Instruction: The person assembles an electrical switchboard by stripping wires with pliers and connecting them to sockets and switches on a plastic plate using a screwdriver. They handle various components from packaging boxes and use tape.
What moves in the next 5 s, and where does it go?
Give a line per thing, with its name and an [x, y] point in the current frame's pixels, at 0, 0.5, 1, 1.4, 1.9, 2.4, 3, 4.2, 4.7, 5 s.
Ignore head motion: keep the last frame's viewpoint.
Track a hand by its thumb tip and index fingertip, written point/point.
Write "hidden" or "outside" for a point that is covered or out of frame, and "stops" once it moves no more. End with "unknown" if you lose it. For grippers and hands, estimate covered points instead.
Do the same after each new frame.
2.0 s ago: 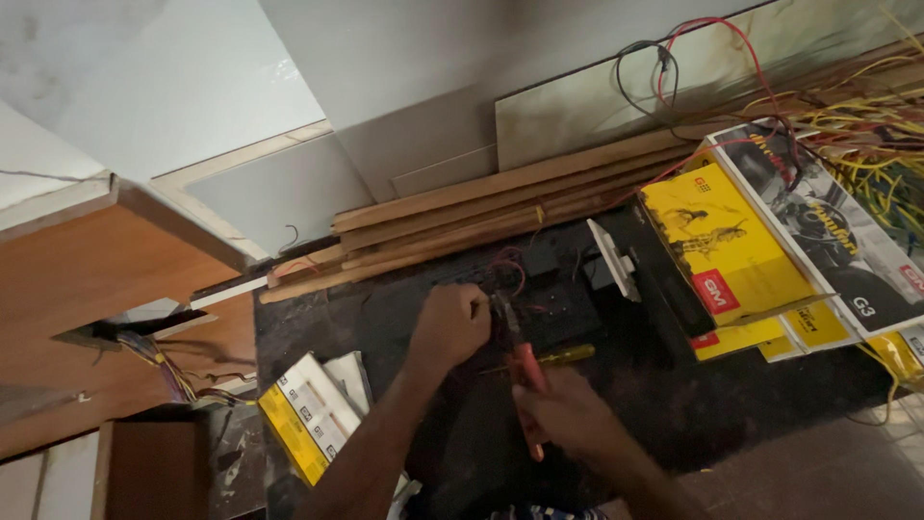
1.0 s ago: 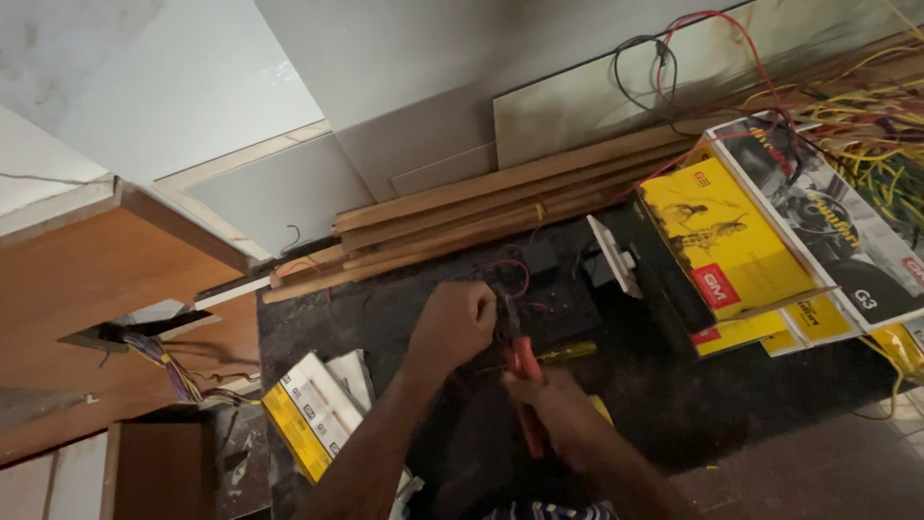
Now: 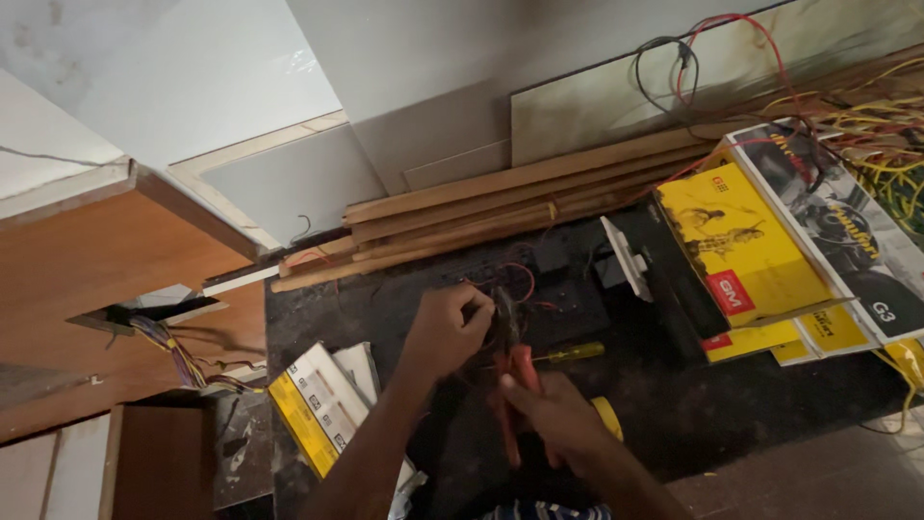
red-handled pliers: [515, 364] [520, 360] [518, 361] [520, 367] [528, 362] [502, 389] [484, 403] [493, 408] [484, 411] [484, 411]
length of red wire: [485, 306] [490, 303] [489, 300] [493, 306] [486, 302] [448, 296] [512, 282] [490, 275] [435, 318] [432, 319]
left hand: [490, 309]/[488, 307] [491, 306]/[489, 304] [490, 302]/[489, 303] [491, 314]/[489, 309] [487, 302]/[488, 308] [453, 263]/[441, 269] [539, 262]/[515, 257] [526, 242]/[517, 247] [431, 292]/[421, 280] [447, 311]/[435, 318]
right hand: [506, 378]/[501, 406] [508, 370]/[506, 399] [511, 371]/[497, 386] [515, 373]/[507, 397] [521, 376]/[511, 390] [495, 419]/[498, 381] [490, 447]/[490, 387] [491, 449]/[493, 381] [496, 384]/[506, 363] [507, 349]/[506, 318]

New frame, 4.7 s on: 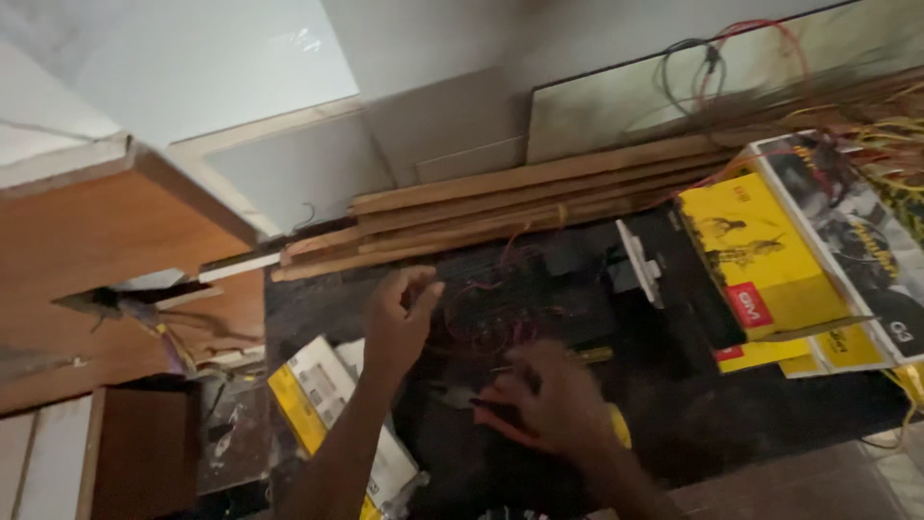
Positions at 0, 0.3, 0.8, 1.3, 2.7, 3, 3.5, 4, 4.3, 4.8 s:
red-handled pliers: [494, 407] [494, 407] [494, 407] [494, 407] [591, 365] [578, 342] [566, 367] stops
length of red wire: [446, 311] [438, 312] [437, 296] [435, 303] [373, 319] stops
yellow screwdriver: [589, 355] [589, 355] [589, 355] [589, 355] [589, 355] [589, 355] [589, 355] [589, 355] [443, 368] [440, 378]
yellow tape roll: [618, 426] [618, 426] [618, 426] [618, 426] [618, 426] [618, 426] [603, 457] [555, 413] [550, 422] [540, 440]
yellow and white plastic wrapper: [326, 407] [326, 407] [326, 407] [326, 407] [360, 449] [349, 423] [346, 411] [381, 417] [386, 425] [387, 402]
left hand: [440, 283]/[430, 270] [455, 302]/[442, 309] [450, 283]/[432, 287] [435, 277]/[430, 299] [381, 371]/[328, 335] [368, 360]/[297, 338] [371, 363]/[281, 349] [376, 355]/[349, 324] [383, 363]/[391, 340] [336, 325]/[358, 321]
right hand: [504, 378]/[515, 357] [516, 342]/[516, 311] [534, 342]/[522, 285] [527, 344]/[523, 294] [627, 399]/[594, 352] [593, 361]/[581, 333] [605, 458]/[604, 417] [552, 404]/[556, 375] [471, 368]/[472, 353] [468, 360]/[470, 357]

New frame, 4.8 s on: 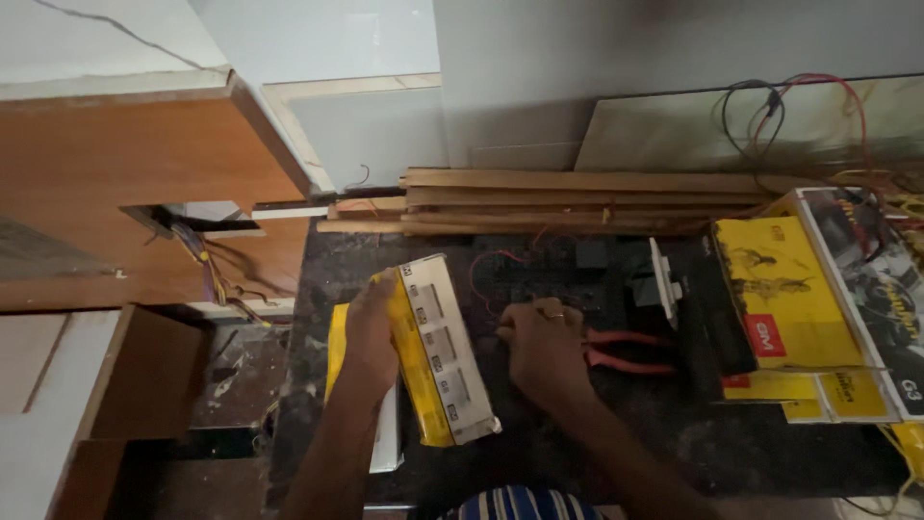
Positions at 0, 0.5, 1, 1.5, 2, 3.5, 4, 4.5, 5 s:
yellow screwdriver: [498, 332] [501, 297] [516, 298] [538, 287] hidden hidden hidden [529, 367] hidden
yellow tape roll: [586, 407] [587, 428] stops
yellow and white plastic wrapper: [437, 351] [451, 325] [469, 334] [481, 340] [468, 298] [507, 368] [518, 382] [501, 383] [491, 391]
left hand: [385, 278]/[405, 279] [403, 246]/[414, 254] [461, 250]/[467, 267] [476, 269]/[487, 261] [394, 241]/[412, 260] [499, 290]/[506, 306] [496, 276]/[497, 283] [446, 259]/[471, 285] [472, 283]/[508, 287]
right hand: [504, 332]/[506, 329] [477, 289]/[476, 280] [474, 274]/[482, 276] [524, 283]/[529, 291] [518, 302]/[529, 274] [501, 317]/[503, 324] [496, 306]/[523, 257] [496, 291]/[489, 292] [502, 294]/[502, 297]

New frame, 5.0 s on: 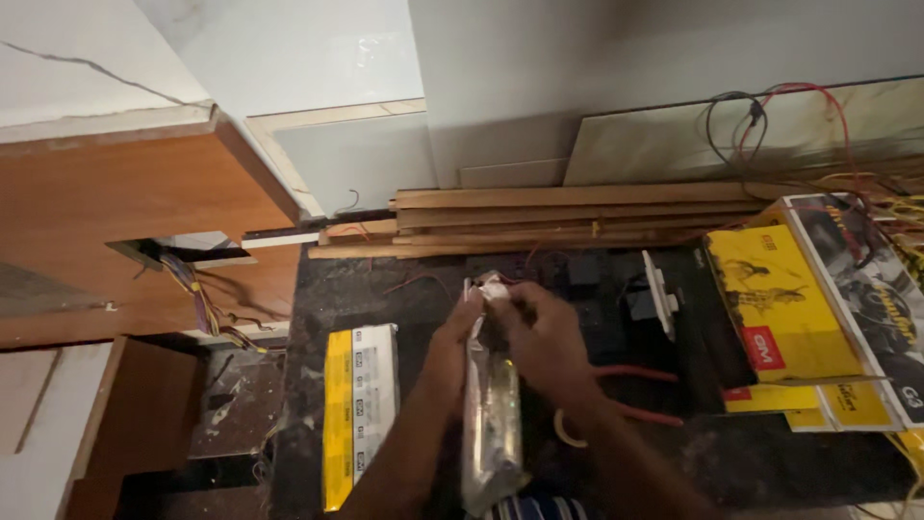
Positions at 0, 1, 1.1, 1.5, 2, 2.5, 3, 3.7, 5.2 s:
yellow screwdriver: hidden hidden hidden hidden hidden hidden hidden [616, 347] [641, 487]
yellow and white plastic wrapper: [491, 397] [477, 333] [493, 328] [526, 316] [524, 276] [529, 309] [521, 326] [585, 210] hidden
black mounting frame: hidden [405, 311] [400, 316] [407, 315] [442, 317] [453, 300] [452, 306] [440, 303] [431, 274]
orange paper card: hidden [404, 290] [392, 292] [395, 293] [435, 293] [464, 280] [462, 280] [469, 340] [469, 340]
left hand: [470, 292]/[505, 295] [353, 265]/[372, 245] [335, 264]/[366, 249] [325, 277]/[350, 254] [369, 259]/[402, 238] [378, 260]/[413, 239] [460, 277]/[456, 266] [402, 287]/[391, 278] [385, 253]/[429, 230]
right hand: [499, 302]/[499, 304] [586, 326]/[592, 332] [630, 310]/[629, 320] [650, 287]/[675, 263] [478, 324]/[507, 290] [520, 291]/[514, 303] [515, 313]/[517, 323] [619, 252]/[613, 253] [687, 356]/[651, 356]

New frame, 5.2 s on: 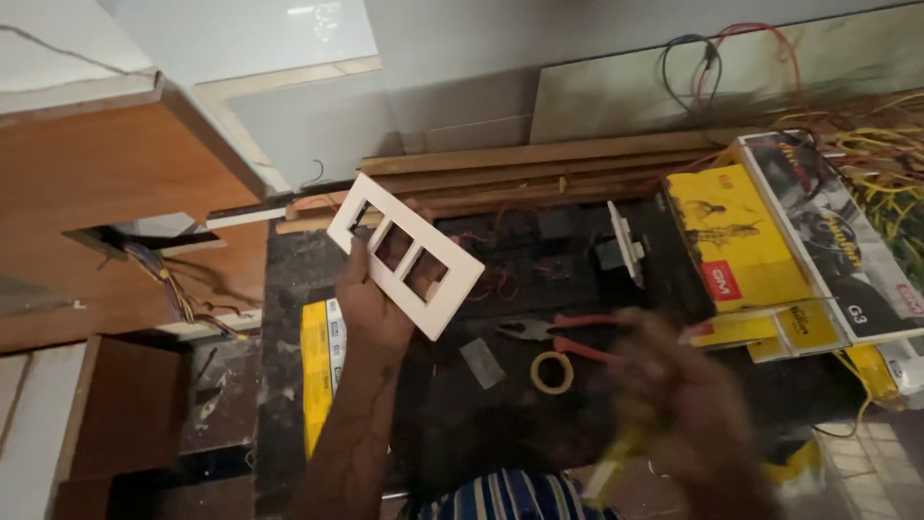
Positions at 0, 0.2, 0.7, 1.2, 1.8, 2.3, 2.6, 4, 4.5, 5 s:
yellow screwdriver: [621, 451] [513, 465] [551, 429] [475, 352] [501, 330] [495, 330] [496, 327] [502, 325] [519, 361] [475, 344]
white three-opening cover plate: [406, 256] [406, 256] [397, 260] [393, 266] [376, 269] [380, 271] [375, 264] [396, 260] [442, 278] [442, 272]
black mounting frame: [401, 259] [402, 255] [393, 260] [390, 268] [376, 273] [380, 276] [375, 269] [392, 268] [433, 281] [433, 279]
left hand: [352, 240]/[396, 214] [349, 240]/[399, 204] [365, 241]/[407, 224] [353, 241]/[397, 239] [327, 244]/[382, 240] [348, 245]/[382, 248] [368, 241]/[389, 248] [418, 255]/[431, 258] [468, 319]/[456, 283] [455, 295]/[476, 305]
right hand: [658, 320]/[623, 323] [526, 403]/[511, 400] [543, 330]/[528, 335] [498, 356]/[473, 351] [514, 349]/[514, 329] [505, 352]/[507, 327] [505, 353]/[506, 330] [512, 338]/[516, 324] [538, 359]/[528, 350] [465, 379]/[464, 341]

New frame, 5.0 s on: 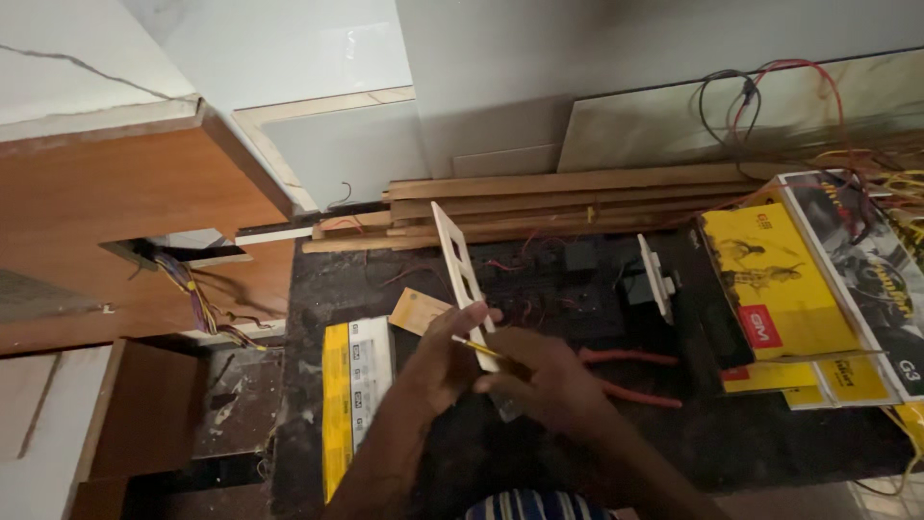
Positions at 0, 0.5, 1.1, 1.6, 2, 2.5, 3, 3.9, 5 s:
yellow screwdriver: [494, 355] [491, 364] [487, 376] [674, 265] [602, 327] [492, 423] [562, 295] [518, 307] [439, 445]
white three-opening cover plate: [463, 282] [499, 278] [477, 287] [569, 253] [583, 293] [495, 312] [597, 265] hidden hidden
black mounting frame: [455, 289] [490, 292] [467, 294] [426, 326] [350, 336] [265, 347] [265, 347] [265, 347] [390, 365]
left hand: [476, 306]/[496, 316] [475, 338]/[500, 333] [477, 355]/[501, 332] [417, 346]/[443, 300] [400, 334]/[407, 319] [420, 338]/[433, 329] [475, 322]/[486, 304] [492, 426]/[496, 416] [436, 423]/[452, 411]
right hand: [483, 391]/[483, 352] [535, 329]/[537, 315] [480, 382]/[480, 355] [561, 311]/[574, 312] [629, 327]/[606, 325] [490, 421]/[498, 377] [541, 342]/[572, 314] [509, 315]/[508, 327] [402, 399]/[420, 402]

